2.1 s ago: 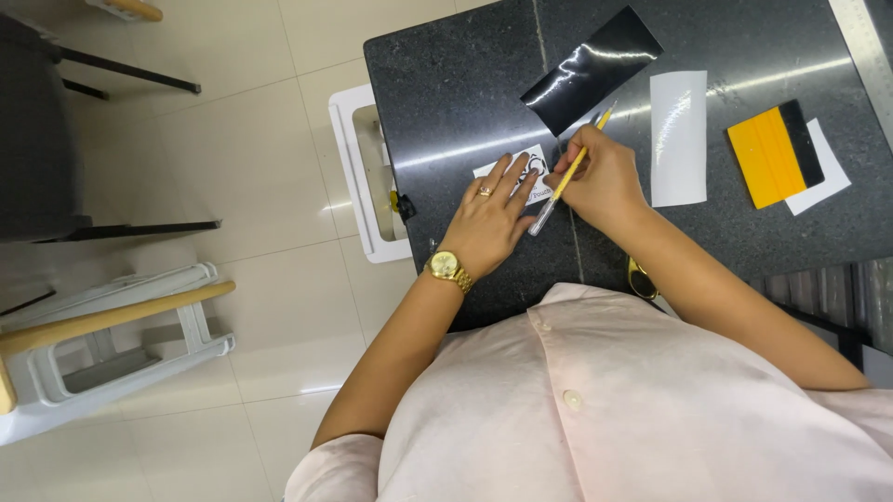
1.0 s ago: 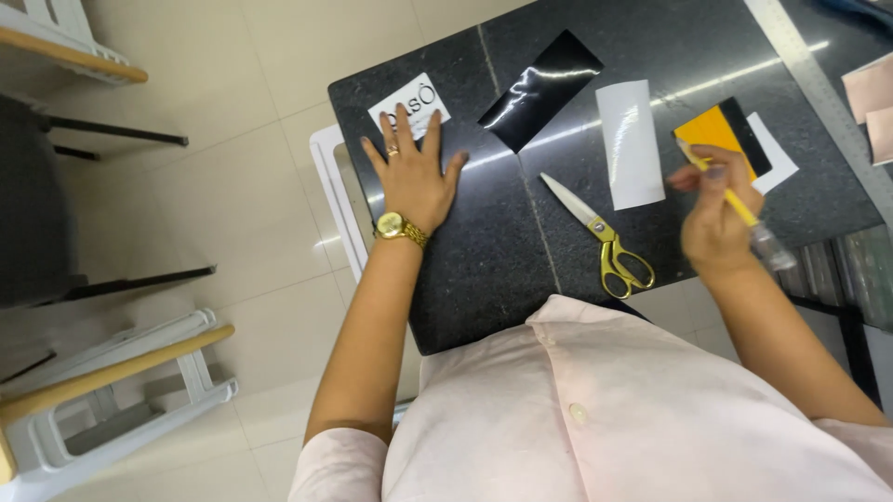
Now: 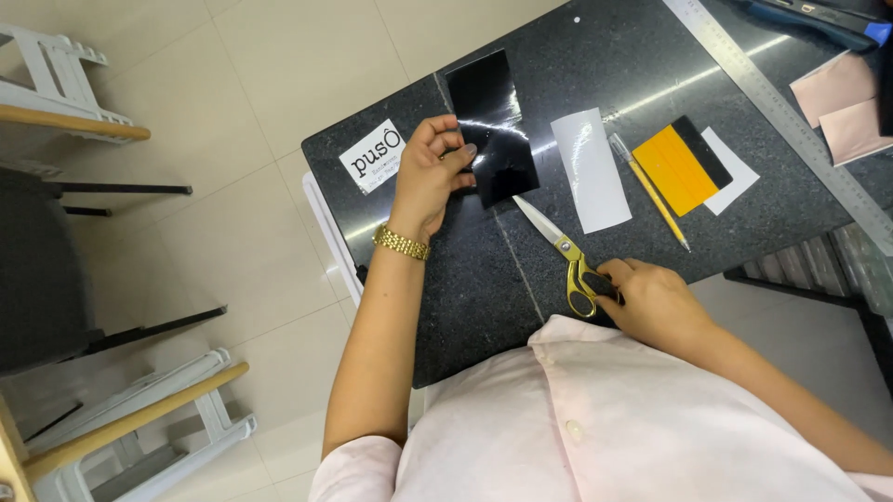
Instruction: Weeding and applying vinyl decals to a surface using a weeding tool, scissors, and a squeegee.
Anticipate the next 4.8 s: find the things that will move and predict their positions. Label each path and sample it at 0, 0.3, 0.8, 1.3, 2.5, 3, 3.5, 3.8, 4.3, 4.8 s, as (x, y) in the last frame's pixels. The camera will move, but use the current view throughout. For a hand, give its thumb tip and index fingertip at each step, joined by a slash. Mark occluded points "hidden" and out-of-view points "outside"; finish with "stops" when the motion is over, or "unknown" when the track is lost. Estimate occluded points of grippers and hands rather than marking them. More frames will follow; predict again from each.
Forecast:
glossy black vinyl piece: (493, 128) (489, 143) (487, 171) (505, 181) (522, 189) (532, 199) (553, 212) (542, 210) (518, 210) (498, 216)
gold-handled scissors: (569, 251) (563, 254) (574, 291) (554, 285) (563, 274) (569, 277) (581, 256) (573, 246) (549, 237) (537, 226)
left hand: (470, 150)/(459, 121) (469, 173)/(435, 128) (478, 198)/(452, 157) (506, 218)/(476, 168) (524, 234)/(500, 182) (534, 251)/(516, 196) (560, 263)/(537, 198) (551, 259)/(529, 195) (535, 258)/(510, 196) (516, 253)/(498, 203)
right hand: (607, 301)/(604, 276) (590, 300)/(585, 270) (612, 316)/(598, 268) (588, 314)/(569, 270) (593, 299)/(573, 268) (578, 312)/(571, 274) (591, 288)/(579, 253) (579, 281)/(571, 248) (550, 278)/(547, 247) (541, 264)/(541, 240)

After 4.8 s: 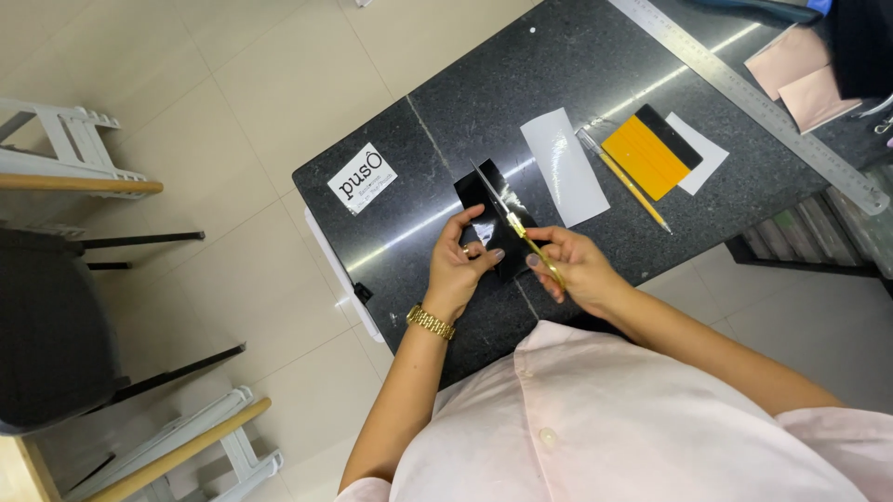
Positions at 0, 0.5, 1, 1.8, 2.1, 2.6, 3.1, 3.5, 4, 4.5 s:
glossy black vinyl piece: (486, 220) (466, 235) stops
narrow black vinyl offcut: hidden (511, 206) (514, 182) (539, 46) (590, 70) stops
gold-handled scissors: (515, 223) (700, 88) (687, 92) stops
glossy white backing sheet: (565, 167) (565, 167) (567, 159) (820, 86) (725, 94) (519, 283) (469, 321) (470, 323) (463, 328) (460, 333)
left hand: (502, 253)/(480, 207) (440, 259)/(463, 232) (549, 237)/(520, 196) (633, 75)/(578, 46) (584, 87)/(594, 64) (514, 292)/(516, 282) (506, 290)/(499, 279) stops
right hand: (527, 260)/(525, 238) (701, 138)/(705, 134) (560, 161)/(541, 101) outside (798, 109)/(799, 83) (546, 260)/(528, 247) (522, 299)/(502, 283) (528, 302)/(508, 283) stops

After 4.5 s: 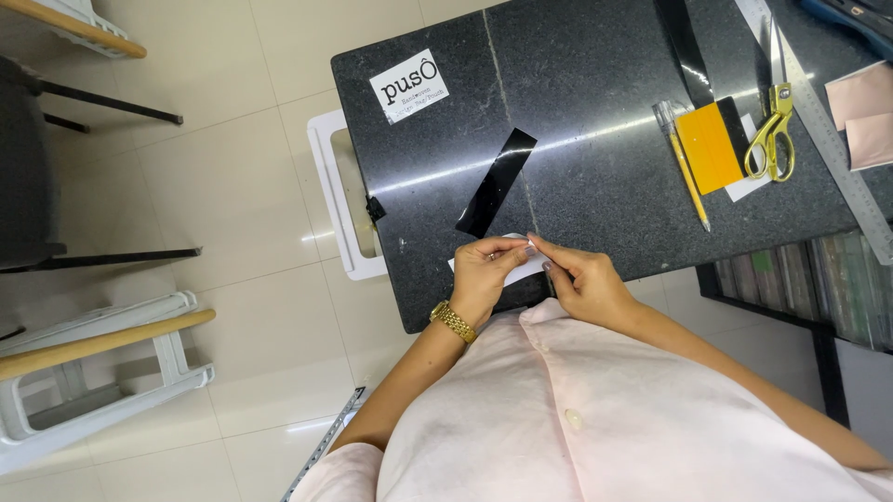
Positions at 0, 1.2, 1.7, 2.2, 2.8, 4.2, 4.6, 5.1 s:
glossy black vinyl piece: (497, 181) (497, 181) (497, 181) (497, 181) (497, 181) (497, 181) (498, 182) (521, 186)
glossy white backing sheet: (502, 264) (563, 198) (668, 126) (678, 114) stops
clear transfer film: hidden (558, 248) (526, 237) (539, 238) (494, 172) (498, 191) (497, 187) (526, 190)
left hand: (536, 247)/(528, 237) (539, 251)/(534, 250) (486, 262)/(482, 266) (490, 260)/(484, 270) (437, 206)/(429, 193) (467, 218)/(453, 209) (468, 219)/(456, 206) (480, 228)/(473, 223)
right hand: (548, 266)/(531, 241) (625, 170)/(613, 173) (746, 79)/(734, 76) (575, 192)/(561, 194) (533, 146)/(538, 140) (536, 151)/(532, 130) (533, 151)/(528, 134) (563, 162)/(559, 128)

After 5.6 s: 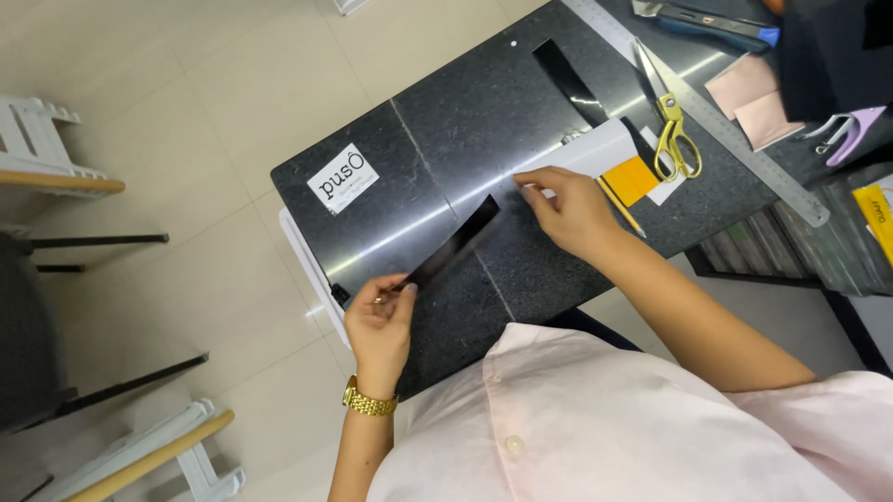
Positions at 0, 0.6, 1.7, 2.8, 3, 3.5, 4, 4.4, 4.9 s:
glossy black vinyl piece: (452, 247) (471, 176) (461, 177) stops
clear transfer film: (455, 248) (459, 174) stops
yellow and black squeegee: (632, 177) (638, 169) (491, 193) (489, 184) (496, 204) (492, 203) (500, 124) (511, 116) (495, 197)
left hand: (409, 290)/(404, 277) (484, 233)/(489, 228) (497, 267)/(486, 231) stops
right hand: (528, 192)/(515, 181) (632, 172)/(660, 113) (487, 210)/(485, 165) (482, 207)/(478, 160) (491, 221)/(484, 177) (487, 219)/(481, 175) (491, 144)/(506, 95) (494, 136)/(515, 90) (491, 215)/(483, 169)

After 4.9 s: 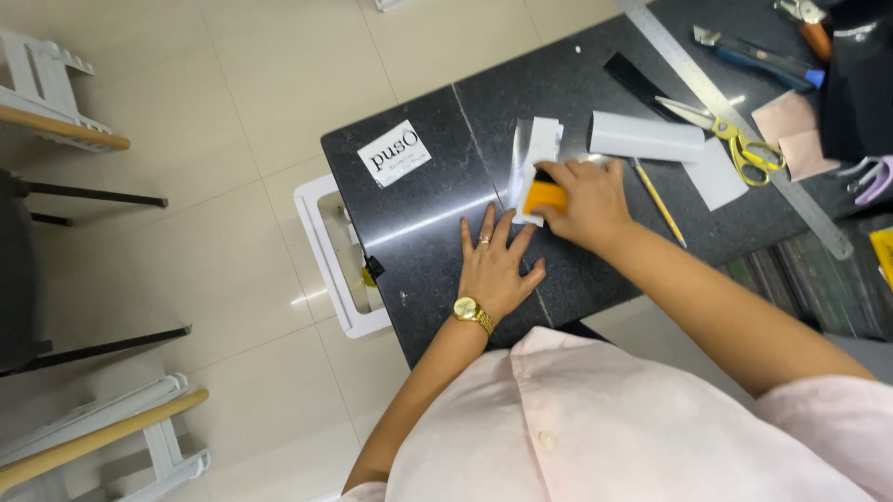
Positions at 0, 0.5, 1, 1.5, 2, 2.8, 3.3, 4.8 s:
glossy black vinyl piece: (539, 160) (539, 160) (539, 160) (539, 160) (539, 160) (539, 160) (539, 160) (514, 173)
clear transfer film: (526, 160) (526, 160) (526, 160) (526, 160) (526, 160) (526, 160) (526, 160) (510, 190)
yellow and black squeegee: (546, 195) (548, 205) (559, 199) (543, 145) (539, 192) (557, 137) (545, 190) (625, 212)
left hand: (538, 264)/(534, 227) (540, 268)/(533, 230) (541, 267)/(535, 222) (539, 264)/(534, 218) (538, 264)/(532, 219) (539, 264)/(535, 219) (539, 266)/(534, 220) (503, 229)/(495, 213)
right hand: (539, 212)/(540, 166) (539, 222)/(538, 177) (546, 214)/(557, 169) (538, 171)/(542, 129) (533, 213)/(535, 168) (549, 163)/(567, 118) (538, 215)/(543, 167) (516, 233)/(507, 219)

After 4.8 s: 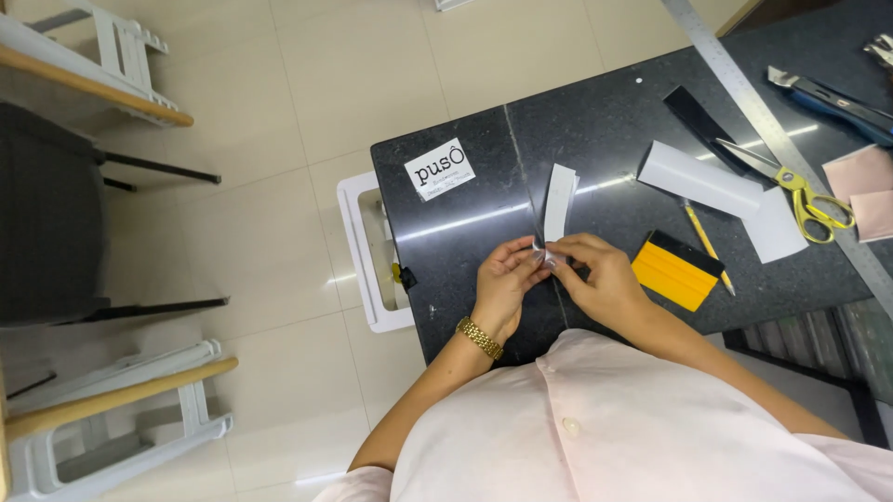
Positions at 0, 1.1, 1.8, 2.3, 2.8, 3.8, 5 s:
glossy black vinyl piece: (558, 209) (531, 226) (530, 239) (520, 242) (541, 240) (521, 227) (527, 234)
clear transfer film: (551, 223) (531, 231) (530, 239) (518, 243) (538, 241) (524, 238) (529, 238)
narrow white backing strip: hidden (535, 202) (616, 154) (595, 137) stops
left hand: (539, 255)/(533, 238) (533, 257)/(523, 225) (496, 278)/(503, 256) (494, 290)/(492, 261) (511, 270)/(496, 236) (503, 232)/(509, 225) (499, 229)/(504, 230)
right hand: (553, 265)/(544, 249) (569, 239)/(562, 235) (673, 109)/(666, 111) (615, 200)/(603, 182) (559, 251)/(555, 218) (520, 220)/(515, 221) (551, 225)/(550, 230)

